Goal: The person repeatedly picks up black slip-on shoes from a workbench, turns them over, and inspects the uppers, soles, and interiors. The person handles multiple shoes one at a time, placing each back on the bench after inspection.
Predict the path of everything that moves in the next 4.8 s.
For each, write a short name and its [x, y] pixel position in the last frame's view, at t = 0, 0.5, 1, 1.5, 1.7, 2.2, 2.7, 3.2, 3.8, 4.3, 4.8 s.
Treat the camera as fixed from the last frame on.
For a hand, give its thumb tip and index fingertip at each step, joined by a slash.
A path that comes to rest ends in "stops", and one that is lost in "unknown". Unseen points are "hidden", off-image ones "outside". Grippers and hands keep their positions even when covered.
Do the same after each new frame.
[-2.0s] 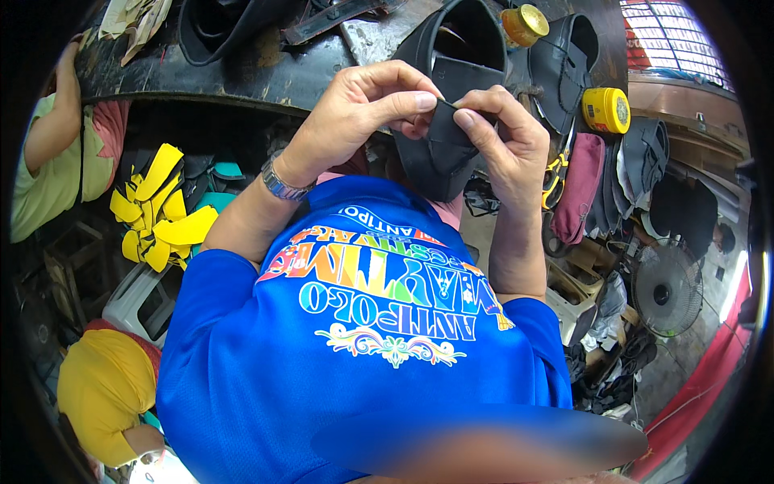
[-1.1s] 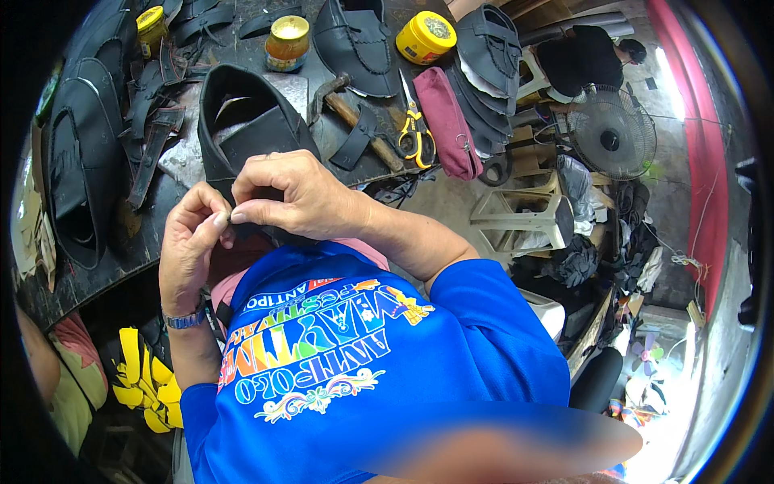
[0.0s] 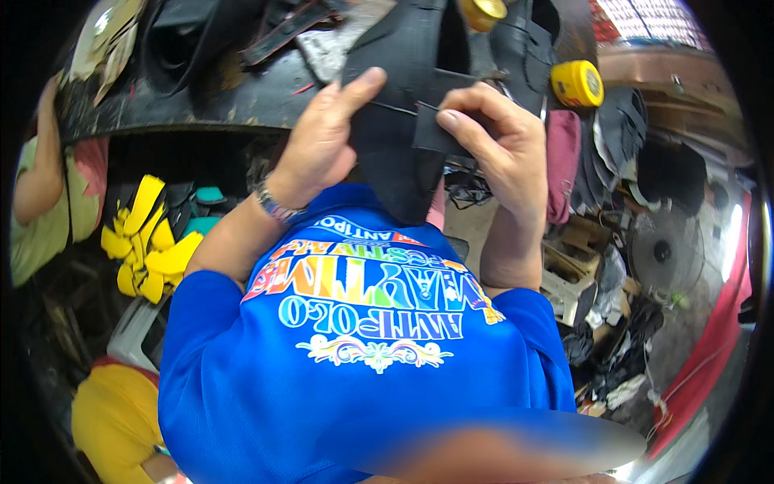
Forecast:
black leather loafer upper with strap: [408, 99] [411, 99] [407, 98] [401, 96] [399, 95] [400, 94] [396, 94] [398, 95] [394, 96] [389, 102] [384, 101]
left hand: [364, 75]/[394, 69] [379, 72]/[411, 75] [378, 75]/[405, 76] [381, 85]/[399, 84] [396, 106]/[401, 90] [388, 74]/[395, 67] [382, 72]/[390, 65] [386, 76]/[391, 68] [382, 80]/[388, 69] [383, 111]/[386, 90] [376, 103]/[381, 84]
right hand: [443, 118]/[443, 115] [433, 116]/[440, 109] [428, 109]/[434, 105] [416, 100]/[425, 96] [414, 102]/[422, 98] [410, 72]/[411, 70] [401, 87]/[407, 77] [404, 92]/[408, 77] [400, 96]/[408, 77] [397, 97]/[403, 81] [390, 87]/[392, 77]

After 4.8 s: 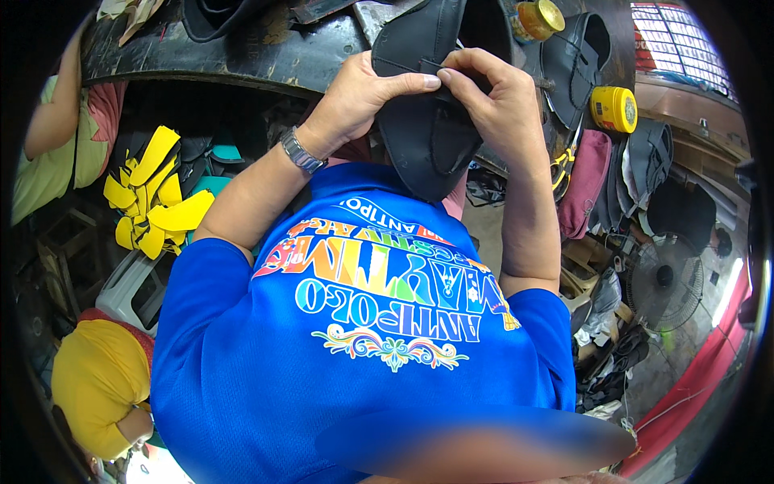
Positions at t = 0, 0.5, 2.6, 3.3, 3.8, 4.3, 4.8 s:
black leather loafer upper with strap: [435, 87] [431, 88] [418, 94] [428, 96] stops
left hand: [428, 88]/[434, 69] [417, 85]/[421, 66] [328, 62]/[312, 60] [447, 84]/[451, 76] [441, 87]/[441, 78] [433, 105]/[425, 90] [427, 109]/[414, 97]
right hand: [446, 74]/[447, 64] [489, 106]/[502, 76] [466, 99]/[473, 96] [465, 102]/[465, 96] [464, 101]/[461, 95] [487, 98]/[513, 75] [456, 110]/[471, 76]

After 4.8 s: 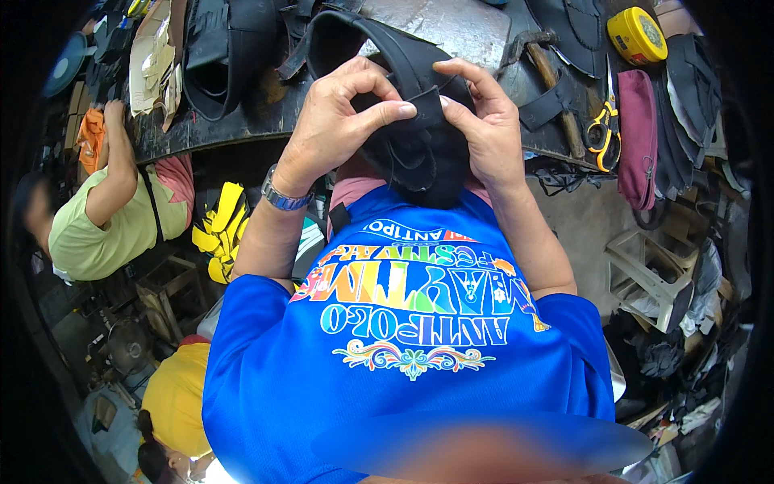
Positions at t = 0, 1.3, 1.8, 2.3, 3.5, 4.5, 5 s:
left hand: [407, 113]/[393, 107] [409, 122]/[390, 112] [418, 124]/[402, 116] [416, 126]/[405, 113] [419, 125]/[402, 118] [412, 121]/[394, 116] [412, 122]/[391, 121]
right hand: [438, 103]/[439, 63] [440, 109]/[432, 92] [444, 106]/[439, 85] [450, 106]/[443, 93] [457, 113]/[451, 101] [441, 115]/[449, 83] [442, 110]/[453, 89]

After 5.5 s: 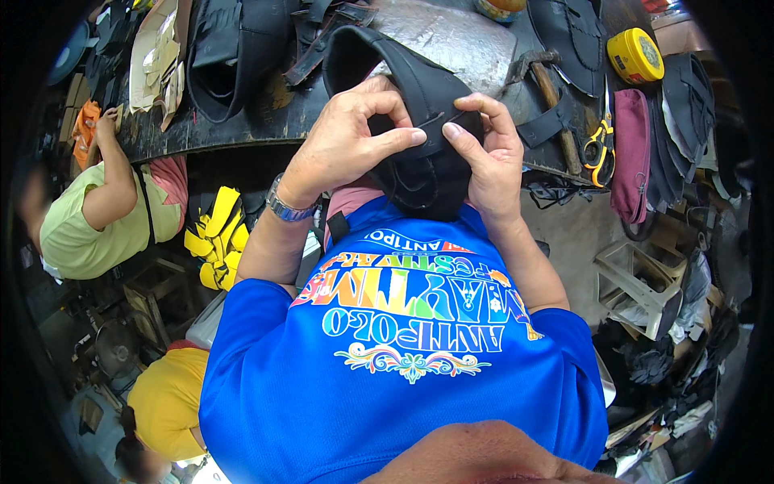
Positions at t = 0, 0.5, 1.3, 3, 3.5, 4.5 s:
left hand: [420, 140]/[400, 135] [421, 142]/[400, 133] [430, 130]/[404, 128] [413, 131]/[418, 117] [411, 127]/[419, 118] [356, 103]/[342, 64]
right hand: [448, 129]/[457, 103] [448, 122]/[457, 87] [449, 122]/[450, 77] [453, 107]/[444, 61] [454, 109]/[447, 64] [470, 122]/[451, 100]

